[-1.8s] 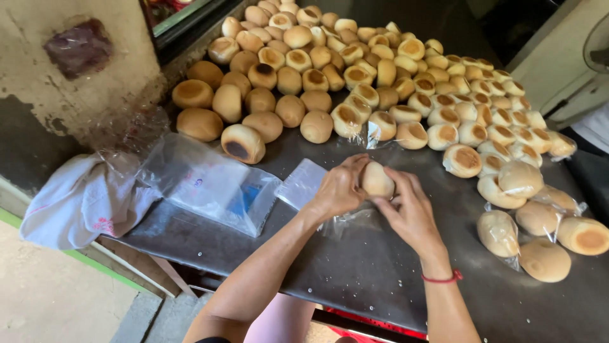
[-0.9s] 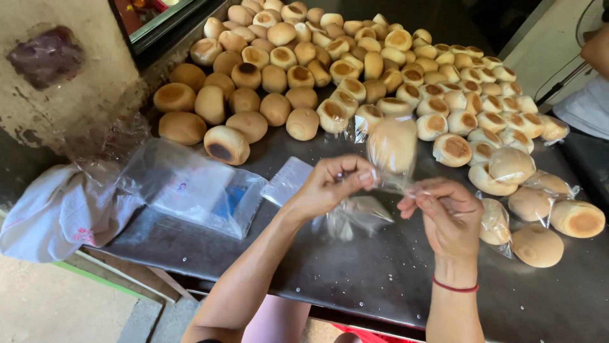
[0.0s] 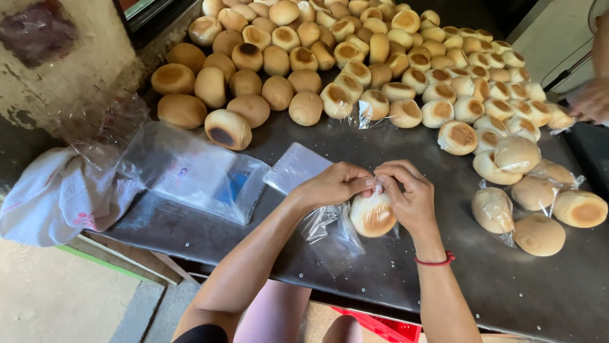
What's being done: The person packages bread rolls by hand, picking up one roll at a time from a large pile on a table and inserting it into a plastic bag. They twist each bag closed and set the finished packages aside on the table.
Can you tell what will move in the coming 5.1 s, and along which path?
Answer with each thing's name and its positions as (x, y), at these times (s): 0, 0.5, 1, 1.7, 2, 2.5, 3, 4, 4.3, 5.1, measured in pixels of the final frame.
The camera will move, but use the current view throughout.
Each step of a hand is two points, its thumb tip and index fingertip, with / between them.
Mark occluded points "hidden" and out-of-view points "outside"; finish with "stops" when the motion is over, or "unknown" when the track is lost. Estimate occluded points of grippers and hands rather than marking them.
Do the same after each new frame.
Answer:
bread roll: (373, 214) (364, 191) (357, 190) (479, 182) stops
clear plastic bag: (374, 207) (365, 187) (359, 183) (476, 182) stops
bread roll with dark spot: (305, 108) (305, 108) (305, 108) (305, 108) (305, 108) (305, 108) (305, 108) (375, 162) (387, 162) (360, 168)
clear plastic bag: (331, 234) (331, 234) (331, 234) (344, 193) (352, 181) (351, 195) (307, 170) (342, 179) (348, 176) (330, 153)
left hand: (376, 187)/(376, 189) (368, 173)/(366, 169) (358, 160)/(357, 157) (358, 166)/(356, 150) (355, 157)/(351, 165) (359, 162)/(356, 169) (336, 132)/(332, 120) (357, 179)/(357, 145) (348, 183)/(355, 156) (347, 179)/(355, 147)
right hand: (383, 175)/(378, 169) (376, 179)/(374, 171) (381, 176)/(382, 177) (376, 171)/(374, 166) (392, 166)/(392, 164) (389, 169)/(400, 162) (347, 130)/(342, 120) (382, 163)/(382, 147) (384, 168)/(403, 141) (361, 190)/(369, 155)

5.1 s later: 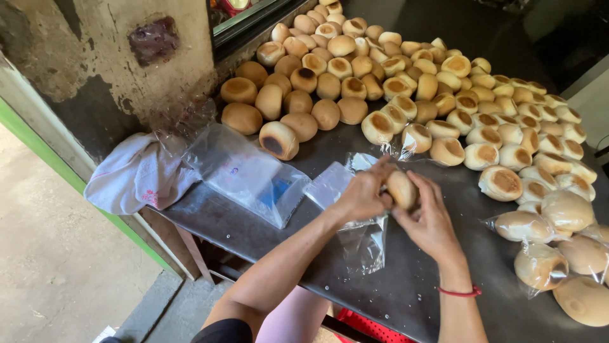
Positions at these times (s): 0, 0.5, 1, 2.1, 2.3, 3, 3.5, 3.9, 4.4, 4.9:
bread roll with dark spot: (402, 190) (396, 213) (457, 206) (397, 213) (394, 215) (393, 205) (477, 207) stops
clear plastic bag: (379, 170) (406, 205) (450, 209) (395, 217) (393, 211) (395, 203) (476, 208) stops
bread roll with burnt spot: (279, 140) (279, 140) (279, 140) (279, 140) (279, 140) (279, 140) (279, 140) (279, 140) (279, 140) (266, 133)
clear plastic bag: (363, 246) (363, 246) (363, 246) hidden hidden hidden (387, 197) (403, 215) (387, 186) (363, 131)
left hand: (386, 199)/(399, 169) (400, 194)/(409, 182) (425, 182)/(428, 178) (408, 200)/(410, 191) (407, 190)/(408, 189) (402, 172)/(400, 172) (402, 184)/(410, 158) (398, 182)/(392, 184) (400, 160)/(404, 156) (363, 147)/(376, 132)
right hand: (398, 211)/(412, 179) (441, 211)/(439, 213) (454, 209)/(454, 205) (421, 199)/(416, 194) (406, 200)/(411, 192) (428, 198)/(429, 198) (417, 197)/(414, 185) (435, 193)/(433, 196) (408, 176)/(408, 160) (264, 145)/(280, 118)

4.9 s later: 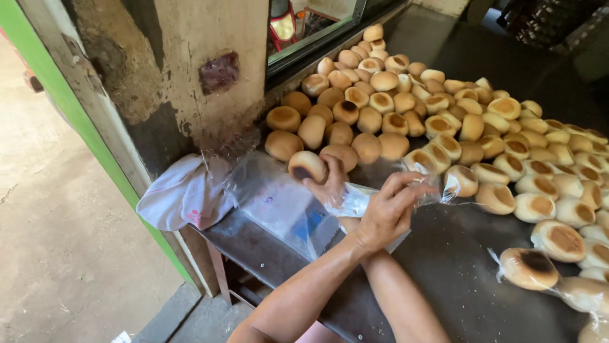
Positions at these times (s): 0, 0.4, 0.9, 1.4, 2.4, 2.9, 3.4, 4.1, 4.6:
bread roll with burnt spot: (307, 168) (482, 206) (467, 243) (458, 246) (453, 259) (449, 277) (453, 251) (446, 284) (438, 280)
clear plastic bag: (419, 186) (422, 189) (443, 262) (466, 224) (467, 252) (459, 270) (455, 248) (442, 287) (442, 281)
left hand: (412, 198)/(430, 186) (412, 193)/(411, 167) (445, 257)/(450, 219) (437, 252)/(458, 218) (448, 252)/(467, 237) (453, 246)/(451, 241) (445, 241)/(438, 240) (455, 274)/(466, 263) (452, 252)/(451, 250)
right hand: (304, 180)/(322, 155) (498, 213)/(494, 207) (475, 248)/(485, 227) (447, 253)/(469, 226) (460, 260)/(465, 251) (498, 272)/(497, 267) (455, 271)/(455, 267) (469, 261)/(464, 254) (456, 261)/(460, 254)

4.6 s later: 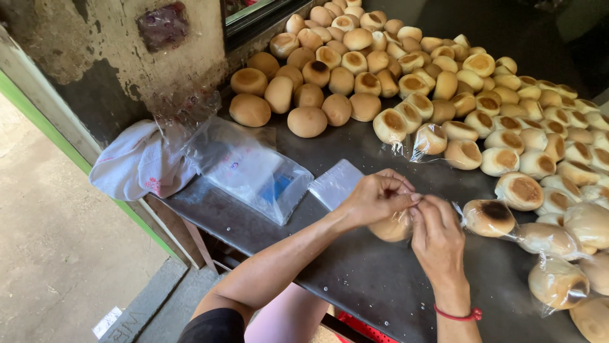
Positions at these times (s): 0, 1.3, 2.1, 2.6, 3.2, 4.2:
bread roll with burnt spot: (391, 225) (513, 192) stops
clear plastic bag: (394, 225) (511, 191) stops
bread roll: (307, 121) (307, 121) (307, 121) (415, 135) (482, 210) (427, 220)
clear plastic bag: hidden (412, 211) (368, 141) (345, 134) (431, 212) (401, 188)
left hand: (414, 201)/(413, 199) (405, 190)/(402, 189) (380, 164)/(399, 142) (383, 159)/(382, 122) (417, 221)/(432, 194) (387, 188)/(390, 167)
right hand: (416, 208)/(419, 201) (436, 200)/(449, 196) (296, 129)/(307, 100) (419, 131)/(436, 120) (515, 211)/(510, 192) (407, 220)/(437, 195)

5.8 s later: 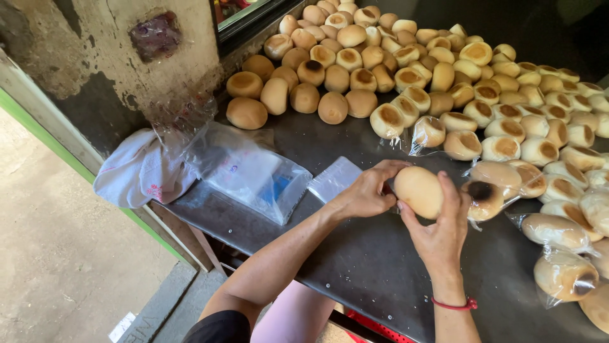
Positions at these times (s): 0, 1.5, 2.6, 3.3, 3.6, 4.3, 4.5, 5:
bread roll: (420, 191) (420, 240) (406, 216) (591, 198) stops
clear plastic bag: (391, 188) (420, 231) (405, 214) (593, 200) stops
left hand: (394, 197)/(412, 167) (430, 187)/(432, 181) (415, 197)/(417, 195) (406, 180)/(405, 166) (401, 178)/(400, 167) (392, 143)/(398, 126) (398, 155)/(406, 139) (405, 138)/(403, 138)
right hand: (403, 204)/(442, 174) (460, 211)/(460, 209) (415, 202)/(419, 191) (572, 297)/(574, 288) outside/(486, 340) outside outside (461, 322)/(498, 310)

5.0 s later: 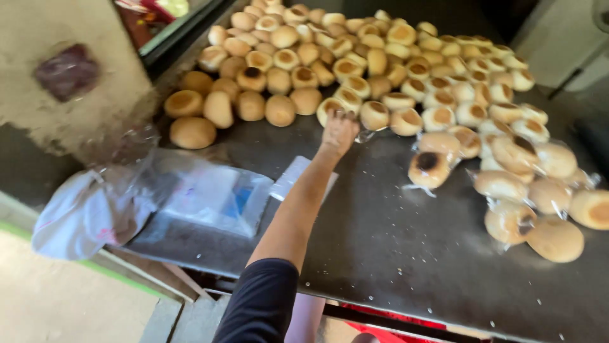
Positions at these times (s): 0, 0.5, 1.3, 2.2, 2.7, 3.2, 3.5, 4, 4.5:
bread roll: (555, 239) (555, 239) (555, 239) (543, 222) (366, 152) (357, 163) (352, 172) (350, 170) (380, 119)
clear plastic bag: (362, 133) (388, 210) (359, 175) (367, 162) (341, 173) (342, 160) (346, 166) (357, 163) (377, 130)
left hand: (354, 127)/(352, 127) (413, 185)/(402, 193) (358, 154)/(360, 163) (360, 173)/(369, 160) (361, 177)/(357, 153) (336, 175)/(345, 148) (337, 180)/(348, 144) (333, 173)/(355, 144) (347, 166)/(351, 164)
right hand: (433, 287)/(462, 268) (403, 208)/(425, 179) (376, 169)/(381, 167) (522, 226)/(577, 233) (365, 167)/(380, 131) (352, 184)/(363, 143) (350, 194)/(351, 148) (379, 181)/(381, 175) (401, 179)/(396, 177)

